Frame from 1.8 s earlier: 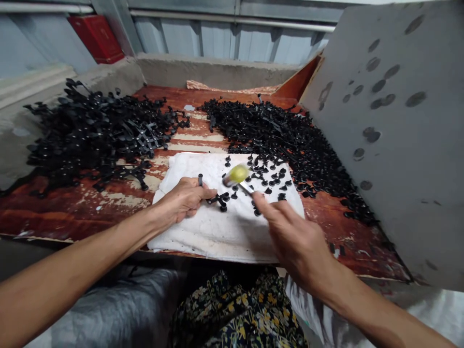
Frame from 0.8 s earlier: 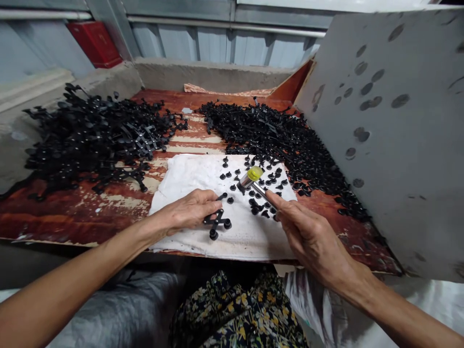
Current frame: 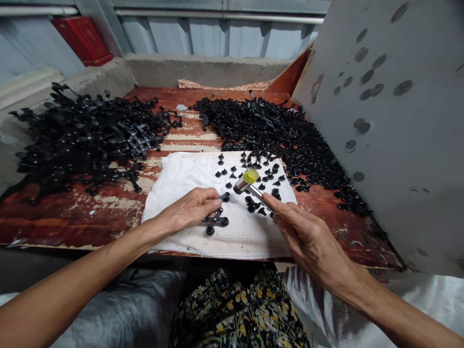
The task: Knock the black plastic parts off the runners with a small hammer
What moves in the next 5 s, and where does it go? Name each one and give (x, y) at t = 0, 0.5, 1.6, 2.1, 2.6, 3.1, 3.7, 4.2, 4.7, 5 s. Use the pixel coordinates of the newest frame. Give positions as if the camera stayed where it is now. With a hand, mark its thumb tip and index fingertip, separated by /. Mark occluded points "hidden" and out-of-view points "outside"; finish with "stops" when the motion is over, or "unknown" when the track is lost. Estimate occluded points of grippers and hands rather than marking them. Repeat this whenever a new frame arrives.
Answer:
small hammer with yellow and black head: (265, 199) (261, 198) (252, 197) (269, 188) (252, 197) (250, 197) (250, 198) (276, 195) stops
black plastic runner with parts: (215, 216) (215, 213) (212, 211) (213, 211) (211, 211) (224, 210) (219, 203) (220, 194) stops
left hand: (227, 204)/(219, 211) (227, 204)/(215, 211) (223, 203)/(214, 209) (222, 203)/(214, 210) (220, 203)/(209, 210) (229, 197)/(220, 206) (236, 190)/(227, 204) (229, 187)/(222, 198) stops
right hand: (280, 218)/(261, 196) (277, 217)/(258, 195) (276, 218)/(251, 192) (279, 214)/(259, 182) (276, 222)/(248, 195) (242, 201)/(243, 203) (244, 200)/(242, 201) (268, 196)/(267, 199) stops

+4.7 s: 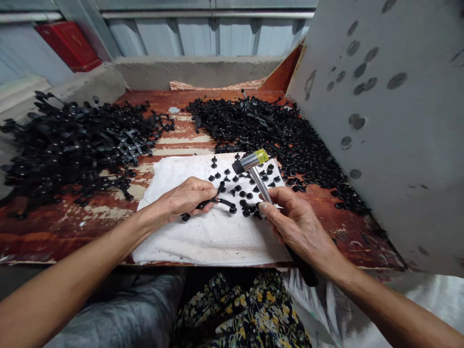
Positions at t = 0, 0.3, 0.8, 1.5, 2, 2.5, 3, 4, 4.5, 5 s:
small hammer with yellow and black head: (267, 199) (267, 200) (253, 188) (245, 187) (252, 186) (322, 196) (323, 192) (268, 198) (265, 208) (286, 197)
black plastic runner with parts: hidden hidden hidden hidden hidden hidden (226, 119) (248, 192) (248, 191) (245, 209)
left hand: (223, 193)/(215, 205) (223, 194)/(215, 204) (223, 197)/(207, 204) (221, 196)/(205, 205) (215, 189)/(200, 200) unknown
right hand: (260, 201)/(260, 206) (260, 201)/(259, 207) (265, 203)/(246, 181) (266, 203)/(241, 179) (269, 197)/(247, 180) (315, 188)/(311, 179) (316, 184)/(310, 178) (252, 197)/(258, 192) (250, 204)/(253, 198) (259, 195)/(272, 196)

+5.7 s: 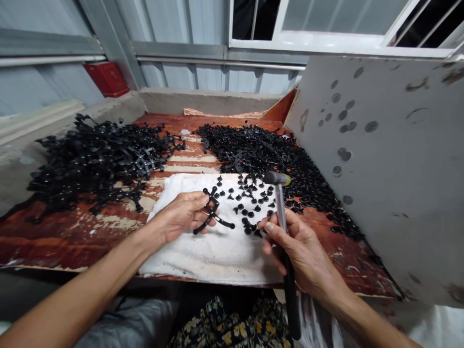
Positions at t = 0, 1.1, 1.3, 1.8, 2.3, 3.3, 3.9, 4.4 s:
small hammer with yellow and black head: (283, 224) (304, 224) (304, 224) (304, 225) (304, 224) (303, 223) (244, 194) (234, 191)
black plastic runner with parts: (211, 213) (204, 206) (203, 208) (202, 207) stops
left hand: (212, 200)/(213, 206) (210, 193)/(209, 197) (210, 192)/(207, 200) stops
right hand: (262, 220)/(269, 227) (289, 215)/(297, 219) (290, 217)/(298, 219) (290, 218)/(297, 220) (290, 218)/(297, 219) (290, 216)/(295, 219) (253, 207)/(239, 189) (249, 205)/(230, 185)

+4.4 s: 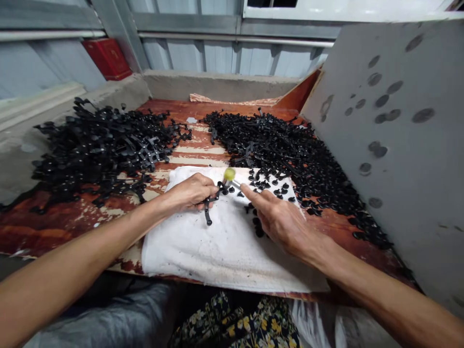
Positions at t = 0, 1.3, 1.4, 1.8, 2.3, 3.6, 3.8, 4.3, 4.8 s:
small hammer with yellow and black head: (246, 190) (246, 190) (254, 189) (248, 201) (252, 195) (285, 201) (278, 199) (256, 188) (257, 185)
black plastic runner with parts: (208, 202) (206, 203) (205, 203) (223, 221) (222, 203) (223, 187) (223, 187) (223, 186) hidden
left hand: (217, 191)/(214, 199) (215, 192)/(211, 202) (216, 193)/(210, 203) (233, 214)/(221, 223) (237, 200)/(229, 196) (227, 183)/(218, 181) stops
right hand: (264, 207)/(243, 183) (263, 208)/(241, 185) (259, 200)/(241, 179) (238, 204)/(241, 206) (241, 195)/(244, 195) (273, 201)/(277, 205) (276, 202)/(270, 204) (273, 204)/(254, 181) (274, 206)/(255, 178)

